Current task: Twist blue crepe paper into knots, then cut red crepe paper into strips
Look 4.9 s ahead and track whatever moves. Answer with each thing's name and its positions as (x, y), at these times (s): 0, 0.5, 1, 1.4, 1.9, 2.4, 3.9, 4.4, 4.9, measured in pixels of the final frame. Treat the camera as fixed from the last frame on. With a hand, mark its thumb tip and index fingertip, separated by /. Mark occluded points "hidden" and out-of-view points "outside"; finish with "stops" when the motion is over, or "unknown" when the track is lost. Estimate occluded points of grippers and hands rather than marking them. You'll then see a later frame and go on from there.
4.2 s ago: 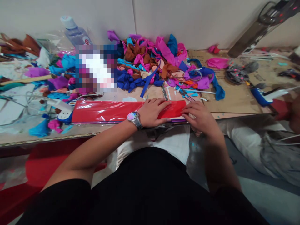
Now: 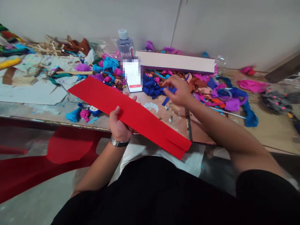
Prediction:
red crepe paper sheet: (131, 115) (165, 58) (172, 102) (172, 106) (172, 106) (168, 103) (170, 98) (169, 94) (171, 93)
left hand: (120, 107)/(124, 94) (172, 62)/(179, 58) (169, 99)/(168, 82) (170, 108)/(173, 96) (173, 111)/(172, 87) (163, 103)/(168, 92) (163, 98)/(164, 94) (161, 96)/(161, 84) (162, 98)/(163, 92)
right hand: (164, 90)/(163, 86) (161, 115)/(173, 88) unknown

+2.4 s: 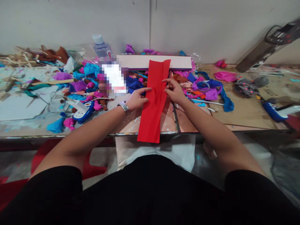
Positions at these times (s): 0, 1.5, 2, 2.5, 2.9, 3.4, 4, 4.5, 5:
red crepe paper sheet: (154, 101) (155, 96) (153, 92) (155, 91) (154, 85) (155, 83) (154, 82) (154, 83) (155, 86)
pink-handled snips: (196, 107) (196, 107) (196, 107) (195, 106) (179, 94) (174, 87) (171, 89) (168, 121) (163, 139)
left hand: (149, 101)/(152, 90) (148, 97)/(149, 92) (147, 95)/(145, 84) (148, 96)/(148, 91) (148, 98)/(148, 89) (148, 101)/(151, 92) (151, 99)/(152, 92) (153, 103)/(155, 98) (151, 105)/(151, 97)

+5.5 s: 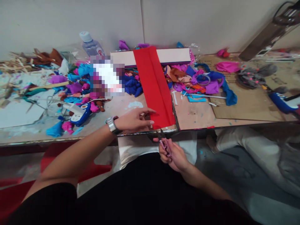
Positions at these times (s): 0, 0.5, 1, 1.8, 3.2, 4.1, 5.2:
left hand: (155, 123)/(157, 114) (142, 124)/(152, 113) (148, 126)/(144, 113) (152, 126)/(153, 121) (152, 133)/(162, 127) (154, 133)/(160, 129) (154, 134)/(160, 129)

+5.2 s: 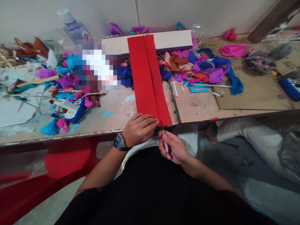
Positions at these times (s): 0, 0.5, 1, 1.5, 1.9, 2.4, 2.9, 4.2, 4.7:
red crepe paper sheet: (148, 81) (148, 81) (148, 82) (147, 82) (147, 82) (148, 85) (149, 86) (150, 90) (150, 90)
left hand: (154, 128)/(160, 123) (154, 128)/(160, 124) (154, 130)/(160, 126) (154, 130)/(160, 126) (154, 131)/(160, 127) (155, 133)/(160, 128) (155, 135)/(161, 130) (151, 137)/(158, 133) (151, 137)/(158, 133)
right hand: (163, 133)/(160, 136) (163, 133)/(159, 136) (162, 132)/(159, 135) (162, 131)/(159, 134) (162, 131)/(159, 135) (163, 130)/(163, 141) (163, 130)/(163, 145) (164, 131)/(163, 139) (164, 131)/(162, 137)

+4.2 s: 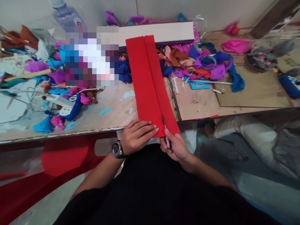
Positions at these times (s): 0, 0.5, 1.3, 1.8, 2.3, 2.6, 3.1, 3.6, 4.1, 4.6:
red crepe paper sheet: (150, 86) (150, 86) (151, 91) (151, 93) (151, 93) (152, 93) (151, 93) (151, 93) (151, 93) (151, 97)

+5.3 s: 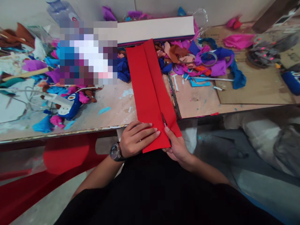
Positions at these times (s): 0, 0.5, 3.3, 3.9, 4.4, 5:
red crepe paper sheet: (150, 96) (149, 97) (150, 101) (153, 104) (153, 108) (153, 108)
pink-handled snips: (165, 125) (165, 125) hidden (173, 144) (170, 138) (170, 136)
left hand: (149, 139)/(160, 133) (149, 140)/(160, 135) (145, 129)/(152, 120) (148, 131)/(156, 125) (149, 135)/(159, 129) (150, 136)/(159, 131)
right hand: (165, 126)/(163, 130) (164, 126)/(162, 129) (151, 148)/(153, 146) (177, 137)/(165, 156) (174, 131)/(164, 149) (173, 130)/(164, 147)

